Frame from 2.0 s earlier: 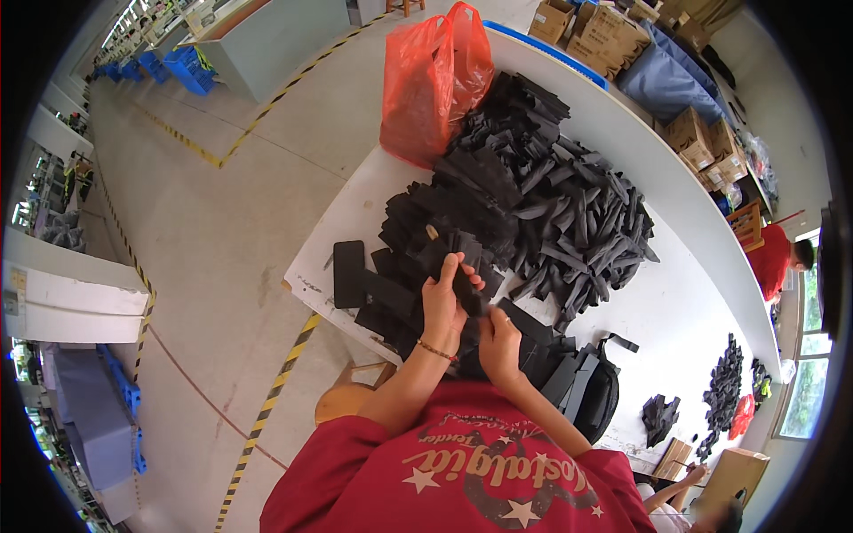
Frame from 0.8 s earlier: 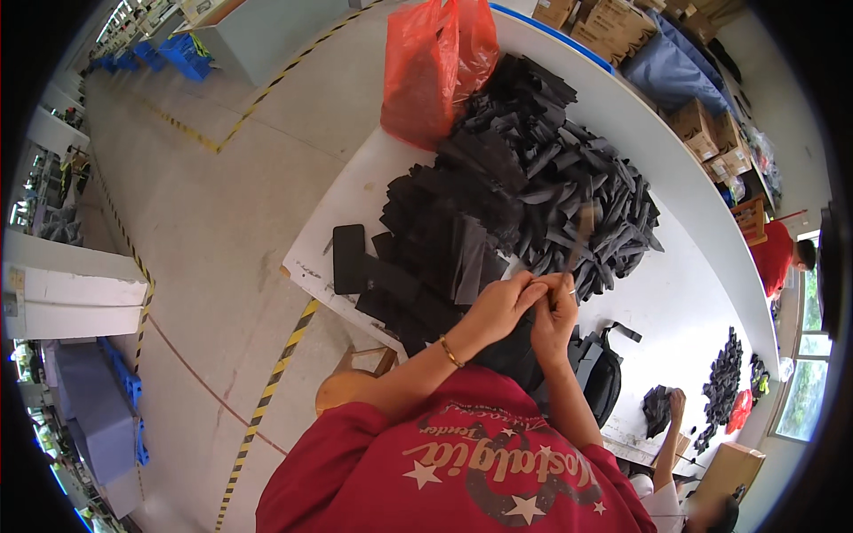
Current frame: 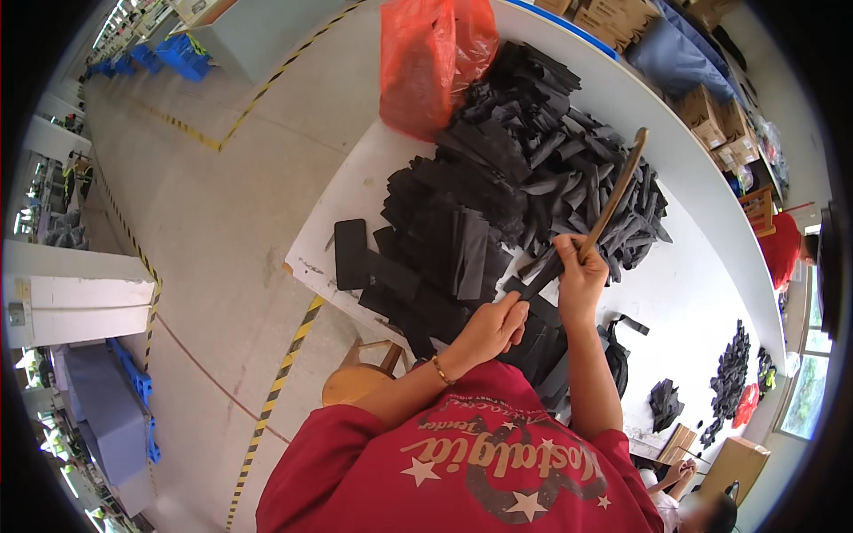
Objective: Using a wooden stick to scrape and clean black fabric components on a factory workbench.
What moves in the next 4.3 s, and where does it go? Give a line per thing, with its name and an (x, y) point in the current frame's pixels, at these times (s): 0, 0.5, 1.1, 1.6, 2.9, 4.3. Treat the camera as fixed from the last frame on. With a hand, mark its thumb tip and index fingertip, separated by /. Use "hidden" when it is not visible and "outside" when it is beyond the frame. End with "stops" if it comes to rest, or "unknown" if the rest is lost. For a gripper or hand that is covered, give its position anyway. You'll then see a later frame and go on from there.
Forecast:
wooden stick: (613, 197) (692, 181) (474, 288) (460, 287) (490, 333) (663, 187)
black fabric sleeve: (541, 278) (631, 182) hidden hidden hidden hidden
black fabric sleeve: (393, 274) (388, 275) (402, 274) (435, 272) (457, 272) (648, 209)
left hand: (525, 303)/(519, 322) (418, 278)/(420, 269) (409, 271)/(412, 266) (423, 255)/(421, 238) (448, 241)/(463, 250) (505, 297)/(490, 291)
right hand: (560, 239)/(556, 245) (662, 182)/(670, 175) (514, 306)/(512, 297) (479, 305)/(473, 289) (518, 371)/(522, 368) (636, 222)/(640, 218)

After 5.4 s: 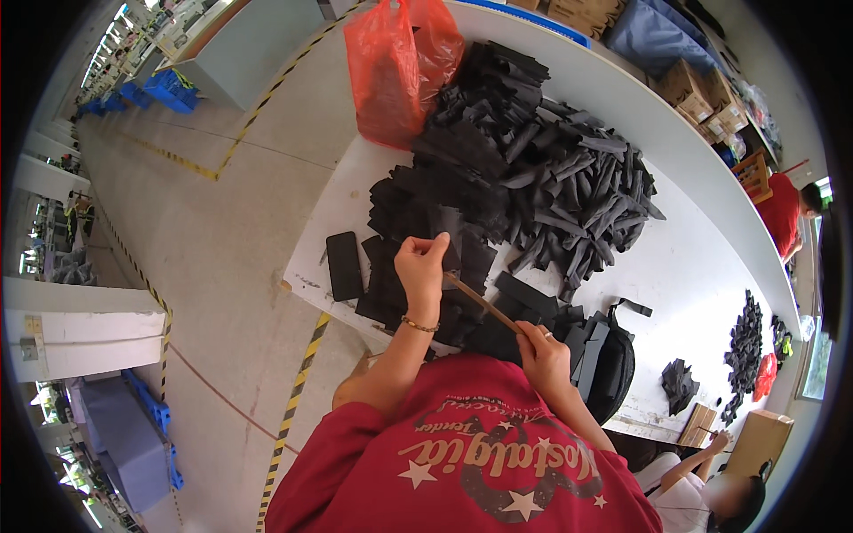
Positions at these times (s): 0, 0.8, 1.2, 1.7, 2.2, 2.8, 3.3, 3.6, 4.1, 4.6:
wooden stick: (489, 308) (465, 272) (473, 308) (546, 281) (562, 214) (573, 191) (552, 215) (555, 211) (560, 196) (525, 237)
black fabric sleeve: (446, 243) (456, 268) (449, 272) (477, 286) (521, 275) (513, 271) (501, 277) (503, 286) hidden hidden
left hand: (445, 234)/(437, 247) (460, 261)/(470, 258) (436, 238)/(447, 242) (447, 235)/(459, 240) (518, 289)/(519, 297) (513, 258)/(516, 256) (495, 233)/(500, 253) (500, 246)/(506, 238) (454, 238)/(436, 236) (448, 227)/(443, 226)
right hand: (522, 337)/(522, 324) (487, 312)/(485, 296) (492, 338)/(495, 340) (510, 330)/(517, 329) (534, 268)/(532, 271) (534, 253)/(530, 254) (513, 272)/(513, 271) (521, 262)/(520, 263) (570, 237)/(567, 238) (573, 261)/(569, 249)

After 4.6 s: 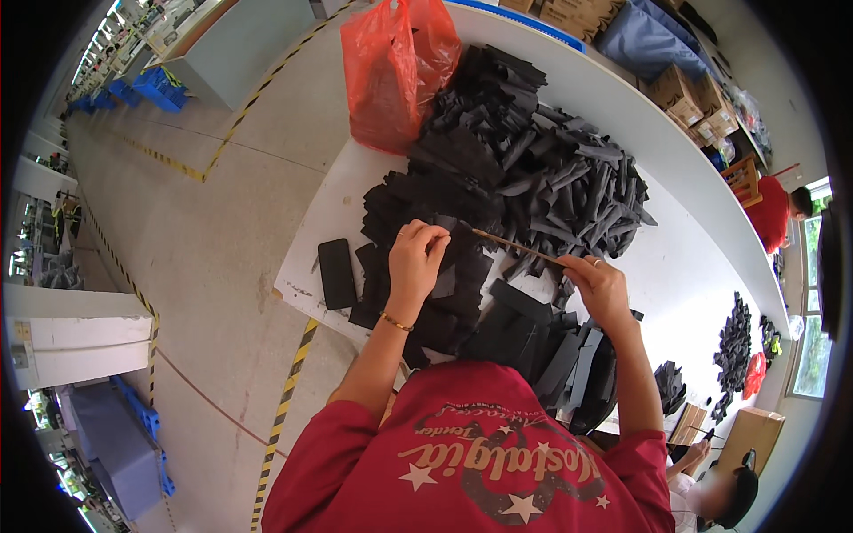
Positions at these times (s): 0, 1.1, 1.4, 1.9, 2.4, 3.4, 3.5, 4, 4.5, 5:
wooden stick: (524, 248) (474, 313) (506, 345) (510, 238) (596, 197) (594, 188) (538, 207) (527, 250) (456, 269) (474, 312)
black fabric sleeve: (450, 253) (449, 282) (450, 287) (506, 281) (538, 295) hidden hidden hidden hidden hidden
black fabric sleeve: hidden hidden hidden hidden (444, 256) (445, 254) (447, 255) (449, 254) (449, 267) (443, 276)
left hand: (447, 238)/(442, 236) (435, 243)/(446, 251) (418, 221)/(432, 234) (499, 257)/(503, 250) (514, 344)/(508, 356) (443, 234)/(430, 235) (442, 232)/(432, 232) (455, 247)/(451, 242) (441, 248)/(456, 241) (432, 234)/(440, 240)
right hand: (572, 272)/(568, 260) (486, 337)/(485, 333) (524, 372)/(530, 371) (513, 283)/(512, 281) (569, 235)/(559, 244) (596, 221)/(598, 213) (572, 245)/(571, 238) (576, 265)/(572, 254) (492, 305)/(486, 286) (493, 341)/(494, 337)

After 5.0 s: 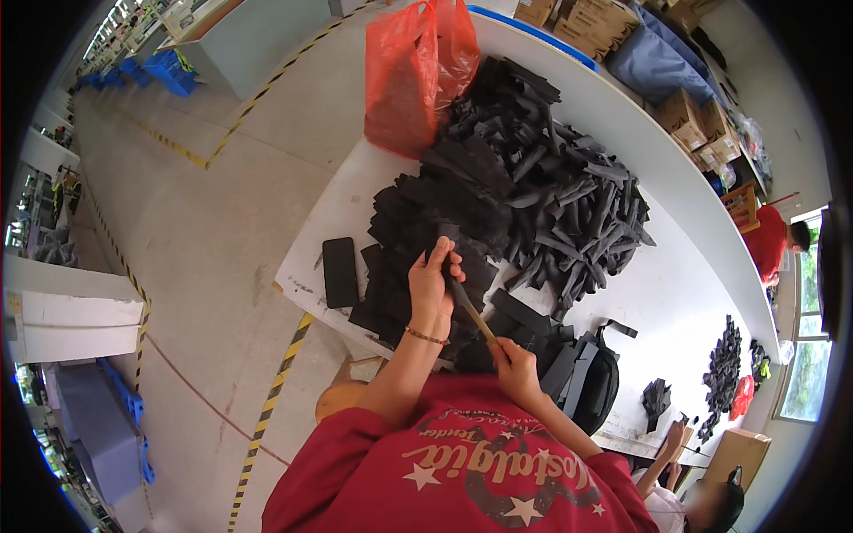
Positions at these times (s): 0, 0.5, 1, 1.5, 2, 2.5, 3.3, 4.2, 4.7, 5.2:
wooden stick: (477, 318) (531, 288) (548, 225) (625, 194) (570, 223) (626, 206) (536, 272) (478, 310) (504, 360) (593, 290)
black fabric sleeve: (452, 280) (496, 300) (541, 293) (556, 298) (521, 288) hidden hidden hidden hidden hidden
black fabric sleeve: hidden hidden (450, 263) (450, 263) (450, 263) (449, 260) (461, 254) (460, 277) (458, 294) (448, 262)
left hand: (444, 238)/(451, 245) (466, 242)/(476, 250) (541, 298)/(542, 292) (505, 354)/(499, 364) (517, 258)/(522, 268) (441, 244)/(425, 249) (461, 257)/(460, 252) (452, 243)/(461, 250) (428, 231)/(444, 236) (420, 229)/(436, 238)
right hand: (494, 348)/(495, 344) (509, 325)/(516, 324) (549, 278)/(549, 280) (593, 243)/(581, 253) (534, 283)/(534, 281) (617, 235)/(612, 228) (576, 286)/(572, 274) (491, 335)/(491, 325) (533, 396)/(536, 392) (574, 329)/(574, 331)

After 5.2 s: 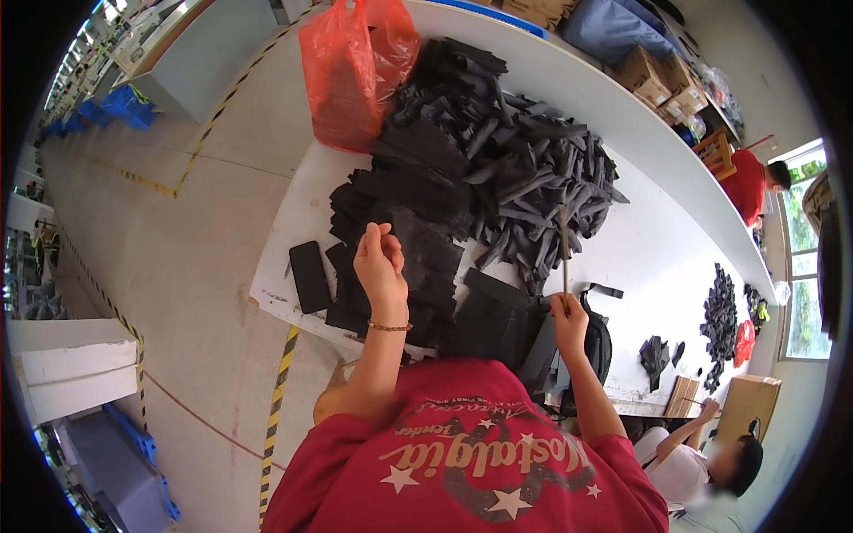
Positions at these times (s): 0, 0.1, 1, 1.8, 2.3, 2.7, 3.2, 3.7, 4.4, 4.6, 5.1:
wooden stick: (565, 256) (536, 251) (571, 220) (543, 200) (521, 203) (577, 163) (492, 238) (478, 265) (427, 271) (442, 300) (495, 304)
black fabric sleeve: (404, 251) (405, 247) (529, 264) (510, 261) (492, 268) hidden hidden hidden hidden hidden hidden
black fabric sleeve: hidden hidden hidden (409, 244) (409, 244) (406, 246) (411, 247) (454, 256) (418, 264) (418, 268) (439, 280)
left hand: (372, 223)/(390, 229) (385, 226)/(402, 234) (530, 279)/(527, 289) (504, 234)/(511, 244) (471, 218)/(485, 236) (397, 231)/(387, 235) (407, 240)/(403, 238) (447, 258)/(445, 253) (414, 245)/(423, 242) (408, 234)/(417, 236) (404, 227)/(416, 229)
right hand: (552, 299)/(553, 301) (543, 291)/(547, 291) (538, 264)/(541, 266) (520, 262)/(519, 260) (509, 263)/(507, 261) (579, 199)/(575, 196) (546, 256)/(540, 245) (504, 281)/(499, 261) (456, 311)/(454, 303) (466, 331)/(464, 324) (502, 342)/(514, 327)

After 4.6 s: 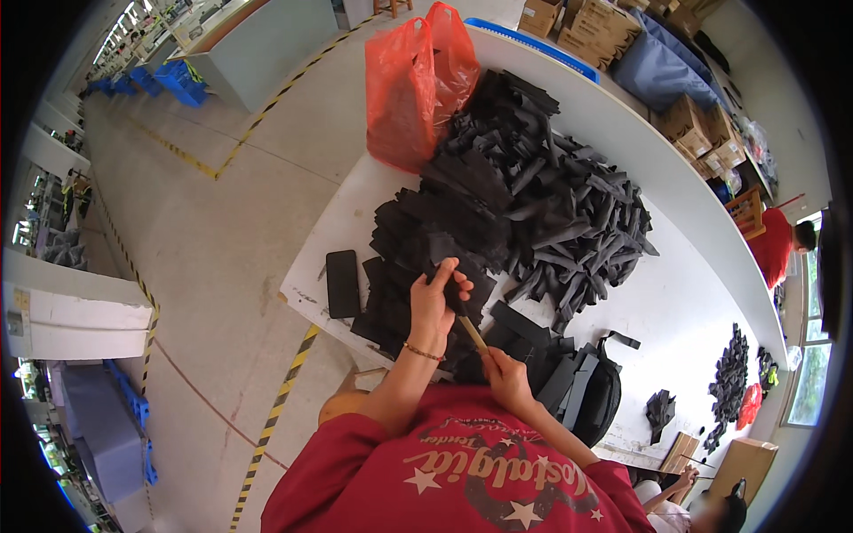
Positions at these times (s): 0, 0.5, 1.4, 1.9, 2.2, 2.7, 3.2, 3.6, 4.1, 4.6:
wooden stick: (469, 326) (519, 338) (621, 194) (563, 233) (542, 230) (587, 208) (537, 279) (517, 292) (472, 277) (497, 349)
black fabric sleeve: (453, 293) (470, 307) (565, 283) (522, 290) (510, 307) (627, 190) hidden hidden hidden hidden
black fabric sleeve: hidden hidden (442, 269) (442, 269) (442, 269) (440, 268) (453, 266) (504, 282) (466, 275) (471, 290)
left hand: (448, 259)/(456, 262) (445, 251)/(456, 254) (499, 312)/(500, 322) (516, 266)/(523, 267) (488, 246)/(497, 259) (434, 259)/(424, 260) (455, 261)/(455, 256) (497, 286)/(498, 281) (469, 265)/(479, 264) (464, 252)/(471, 261)
right hand: (487, 359)/(486, 352) (519, 375)/(533, 363) (590, 247)/(583, 256) (530, 293)/(533, 294) (528, 290)/(529, 293) (598, 262)/(595, 256) (587, 307)/(585, 296) (539, 311)/(535, 292) (492, 324)/(496, 312) (518, 389)/(517, 380)

